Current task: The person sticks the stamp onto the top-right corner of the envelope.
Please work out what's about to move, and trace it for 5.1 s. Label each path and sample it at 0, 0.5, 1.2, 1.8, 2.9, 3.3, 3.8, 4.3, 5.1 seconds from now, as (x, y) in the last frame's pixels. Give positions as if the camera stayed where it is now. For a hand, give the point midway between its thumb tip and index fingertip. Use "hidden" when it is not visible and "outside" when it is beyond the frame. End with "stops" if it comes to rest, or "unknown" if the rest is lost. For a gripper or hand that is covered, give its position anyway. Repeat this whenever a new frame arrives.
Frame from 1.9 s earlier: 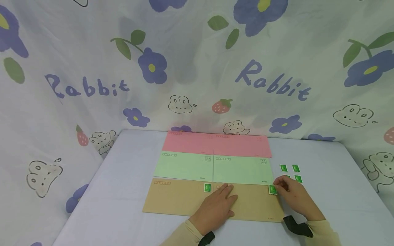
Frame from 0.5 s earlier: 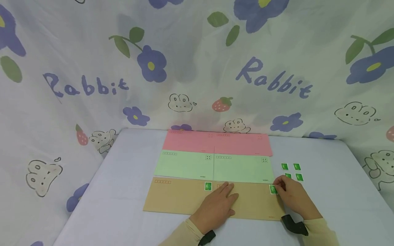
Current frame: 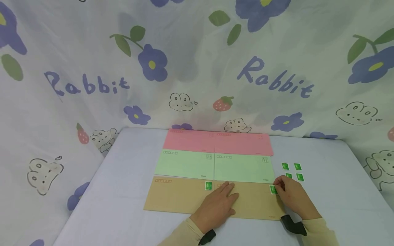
right hand: (270, 187) (270, 187) (270, 188) (270, 187) (270, 186) (273, 182) (277, 176) (281, 172) (286, 172)

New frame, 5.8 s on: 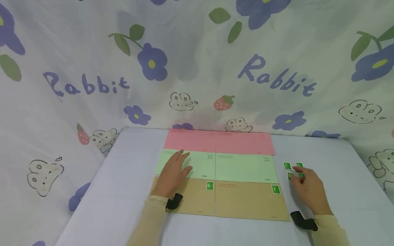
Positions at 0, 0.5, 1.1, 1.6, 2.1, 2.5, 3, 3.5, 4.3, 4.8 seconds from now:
green postage stamp: (291, 176) (291, 176) (291, 176) (291, 176) (291, 176) (291, 176) (290, 176) (290, 177) (291, 174) (282, 168)
right hand: (288, 174) (286, 175) (287, 175) (286, 176) (287, 177) (287, 177) (287, 177) (288, 178) (291, 174) (280, 167)

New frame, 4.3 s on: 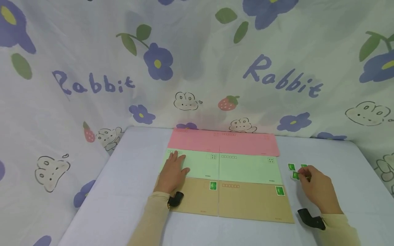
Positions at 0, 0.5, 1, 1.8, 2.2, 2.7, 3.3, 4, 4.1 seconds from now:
green postage stamp: (295, 176) (287, 170) (269, 162) (251, 156) (246, 154) (239, 150) (230, 150) (223, 150) (223, 150)
right hand: (296, 175) (285, 168) (267, 160) (249, 154) (243, 151) (235, 149) (226, 148) (219, 148) (218, 148)

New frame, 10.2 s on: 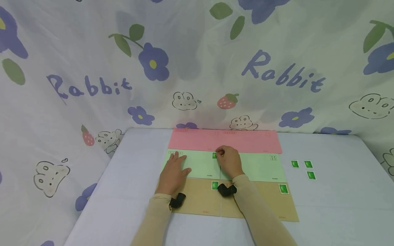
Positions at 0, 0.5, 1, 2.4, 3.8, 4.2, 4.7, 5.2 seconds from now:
right hand: (211, 154) (210, 154) (210, 153) (212, 145) (229, 145) (240, 146) (254, 147) (269, 151)

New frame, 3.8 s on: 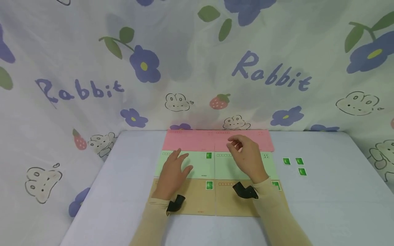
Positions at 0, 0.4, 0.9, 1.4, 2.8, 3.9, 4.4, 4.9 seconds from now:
left hand: (183, 162) (191, 160) (203, 159) (215, 161) (230, 163) (231, 164) stops
right hand: (222, 143) (232, 143) (245, 144) (260, 147) (291, 156) (304, 166) (299, 168) (298, 170)

